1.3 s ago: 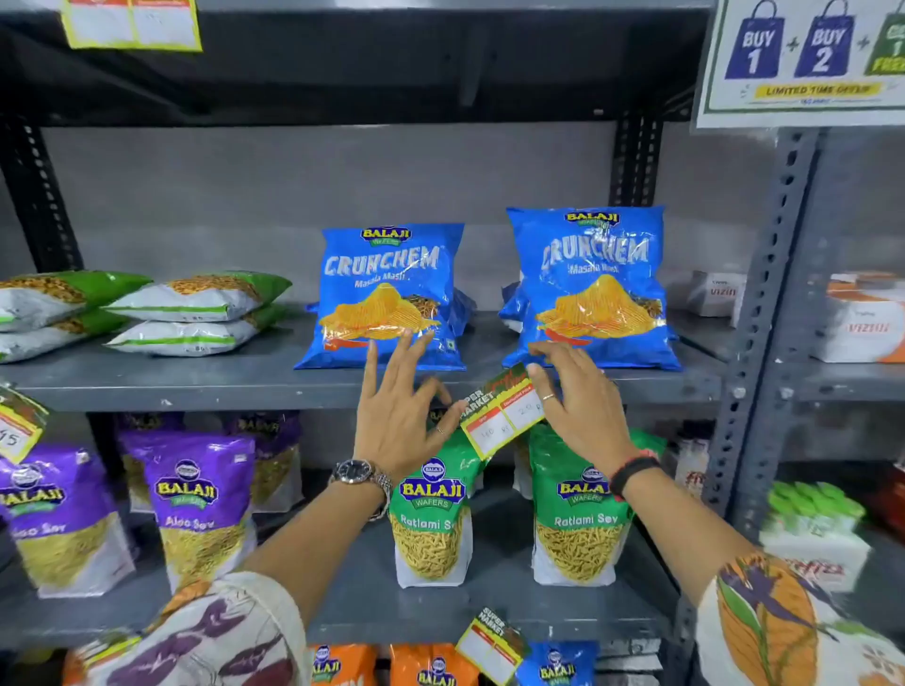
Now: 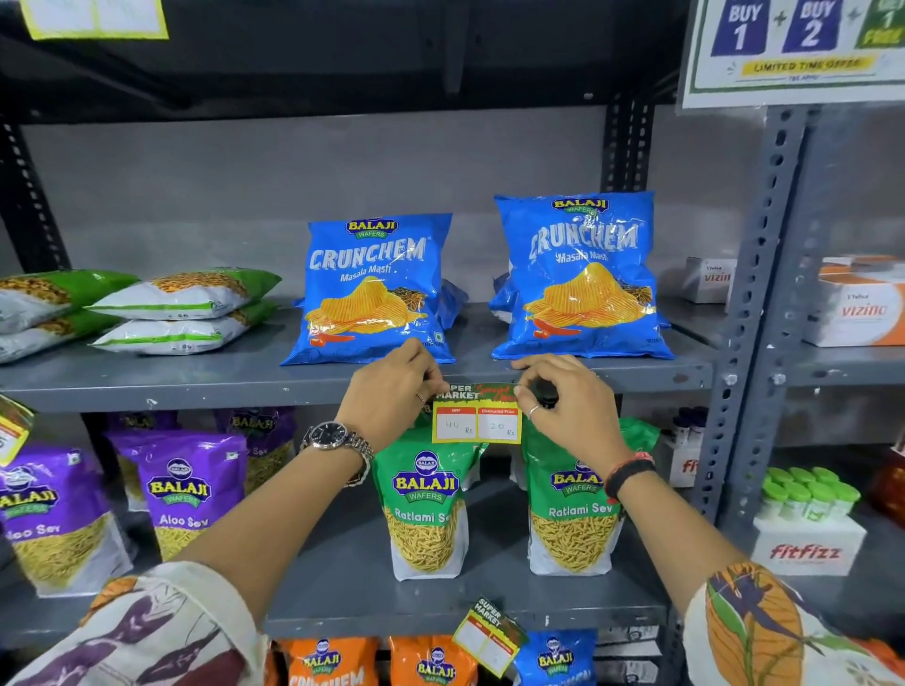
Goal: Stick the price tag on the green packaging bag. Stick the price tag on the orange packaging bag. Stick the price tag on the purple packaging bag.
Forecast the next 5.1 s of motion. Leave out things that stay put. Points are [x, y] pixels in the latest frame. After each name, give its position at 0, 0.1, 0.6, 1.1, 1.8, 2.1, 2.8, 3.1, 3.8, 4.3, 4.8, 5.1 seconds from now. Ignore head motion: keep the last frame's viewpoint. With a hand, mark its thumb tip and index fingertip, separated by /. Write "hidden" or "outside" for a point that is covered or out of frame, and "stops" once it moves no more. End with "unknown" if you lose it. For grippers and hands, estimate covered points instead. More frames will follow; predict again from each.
yellow supermarket price tag: [489, 636] [489, 636] [489, 636] [489, 636] [489, 636] [496, 637] [503, 649] [505, 638] [504, 643] [520, 643] stops
left hand: [448, 379]/[429, 382] [450, 375]/[431, 378] [461, 374]/[439, 366] [429, 375]/[422, 370] [483, 604]/[486, 586] [478, 597]/[478, 600] [472, 630]/[471, 630] [474, 623]/[471, 623] [468, 616]/[459, 612] [282, 613]/[289, 601] [55, 657]/[58, 649] [64, 668]/[55, 666]
right hand: [519, 391]/[522, 394] [520, 385]/[521, 388] [493, 374]/[521, 358] [547, 385]/[537, 365] [530, 652]/[537, 646] [538, 644]/[538, 644] [543, 644]/[540, 640] [543, 630]/[540, 630] [534, 609]/[548, 597] [408, 593]/[407, 573] [163, 625]/[167, 609] [121, 629]/[122, 622]

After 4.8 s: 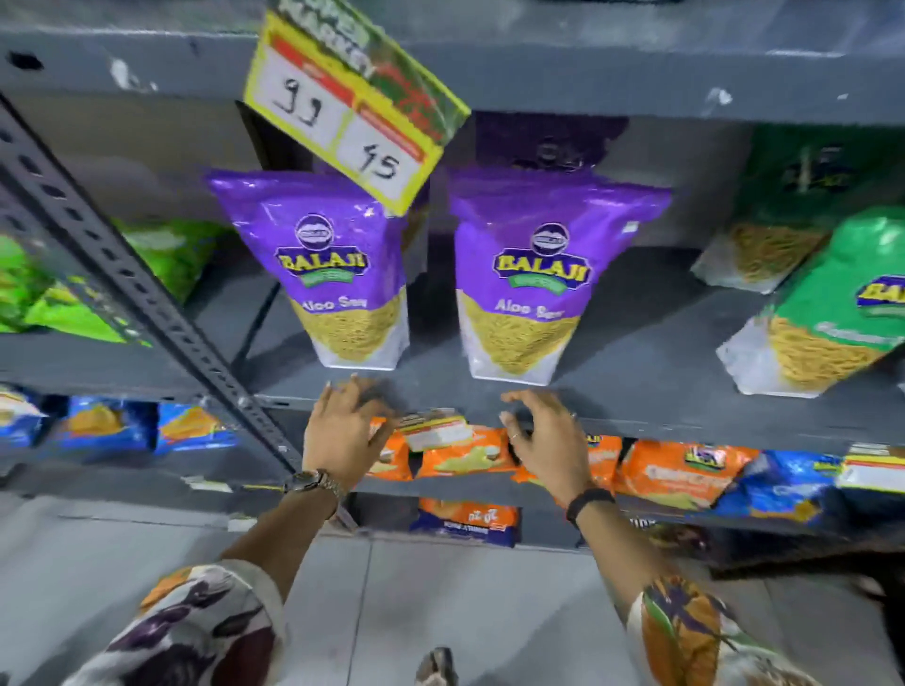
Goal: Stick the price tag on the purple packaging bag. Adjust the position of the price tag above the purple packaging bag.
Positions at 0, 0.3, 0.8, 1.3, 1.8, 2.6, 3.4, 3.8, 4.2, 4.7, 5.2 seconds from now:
yellow supermarket price tag: [431, 429] [431, 431] [426, 429] [429, 429] [427, 428] [424, 426] [409, 437] stops
yellow price tag marked 99/45: [353, 106] [353, 106] [353, 106] [353, 106] [353, 106] [353, 106] [353, 106] [357, 99] [379, 122] [417, 155] [415, 129]
left hand: [389, 430]/[384, 421] [391, 437]/[380, 433] [371, 404]/[370, 406] [393, 429]/[387, 427] [393, 408]/[389, 410] [398, 409]/[389, 407] [373, 343]/[369, 329] outside outside [333, 64]/[323, 76] [333, 32]/[320, 47]
right hand: [506, 416]/[505, 401] [454, 414]/[451, 406] [459, 416]/[454, 417] [468, 431]/[451, 422] [472, 424]/[459, 422] [458, 417]/[465, 415] [481, 360]/[485, 334] [460, 114]/[484, 85] [479, 109]/[472, 112] [503, 98]/[500, 100] [496, 55]/[502, 62]

